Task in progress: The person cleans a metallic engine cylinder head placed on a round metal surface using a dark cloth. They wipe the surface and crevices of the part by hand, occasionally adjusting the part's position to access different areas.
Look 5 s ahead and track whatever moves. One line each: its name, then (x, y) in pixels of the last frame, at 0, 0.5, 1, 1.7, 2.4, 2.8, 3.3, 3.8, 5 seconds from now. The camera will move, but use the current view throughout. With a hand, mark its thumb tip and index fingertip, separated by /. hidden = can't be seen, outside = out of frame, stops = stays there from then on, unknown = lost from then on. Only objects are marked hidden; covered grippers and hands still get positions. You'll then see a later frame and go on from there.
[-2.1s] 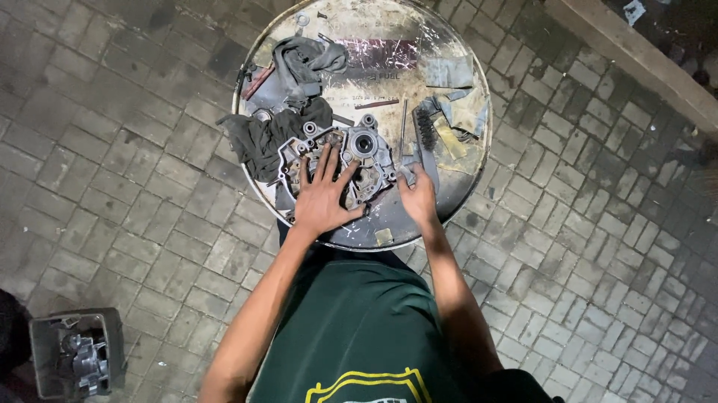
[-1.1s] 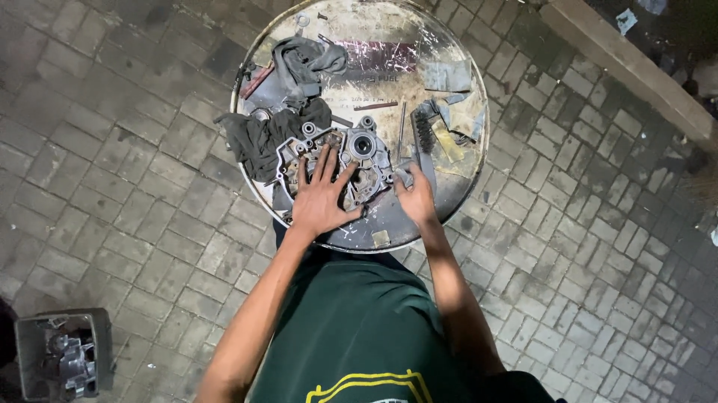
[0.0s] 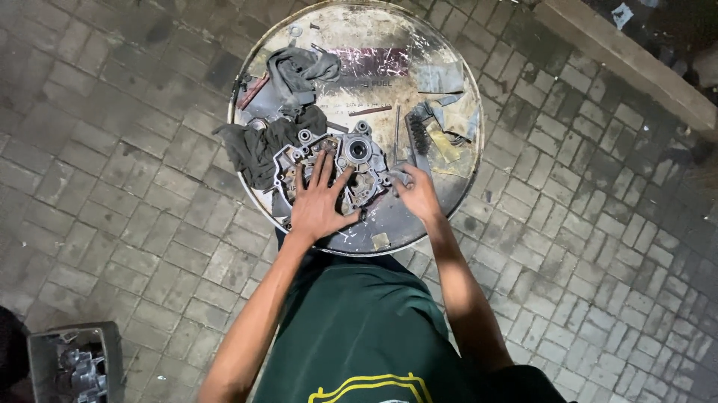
right hand: (390, 178)/(391, 170) (392, 175)/(395, 162) (389, 176)/(400, 160) (394, 175)/(393, 172) (394, 182)/(393, 179) (395, 176)/(397, 172) (391, 170)/(395, 166) (388, 176)/(391, 174) (388, 164)/(393, 167)

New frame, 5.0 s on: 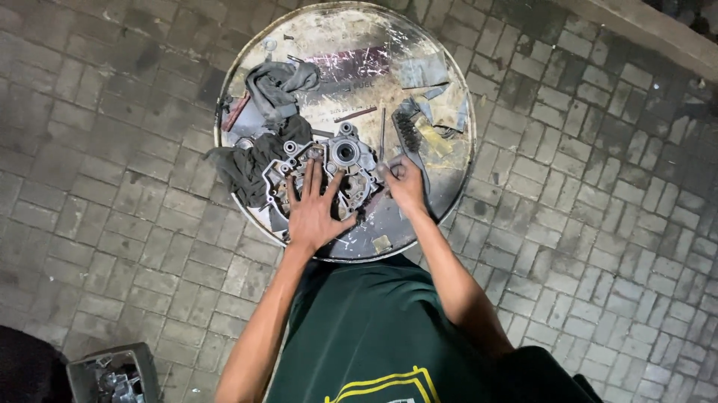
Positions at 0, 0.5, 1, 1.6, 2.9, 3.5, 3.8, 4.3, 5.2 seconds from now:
small gray sandpaper piece: (392, 169) (389, 167) (403, 179) (392, 170) (387, 161) (390, 169) stops
right hand: (382, 166)/(387, 169) (378, 170)/(384, 170) (397, 172)/(397, 176) (388, 171)/(383, 161) (380, 173)/(380, 160) (375, 175)/(389, 161) (381, 168)/(381, 167) (376, 170)/(381, 169) (374, 164)/(387, 163)

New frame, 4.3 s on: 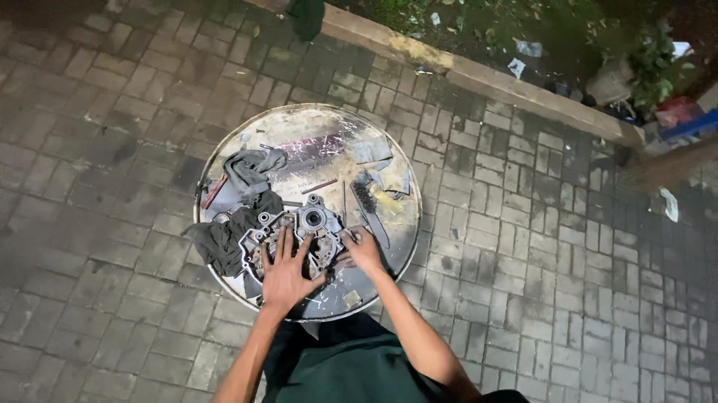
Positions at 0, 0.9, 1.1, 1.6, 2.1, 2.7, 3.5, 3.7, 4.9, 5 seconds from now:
right hand: (341, 233)/(346, 232) (339, 228)/(351, 227) (342, 233)/(349, 232) (346, 231)/(351, 232) (352, 227)/(351, 229) (348, 233)/(352, 235) (347, 239)/(352, 244) (347, 229)/(351, 237) (348, 229)/(353, 239) (348, 234)/(355, 246)

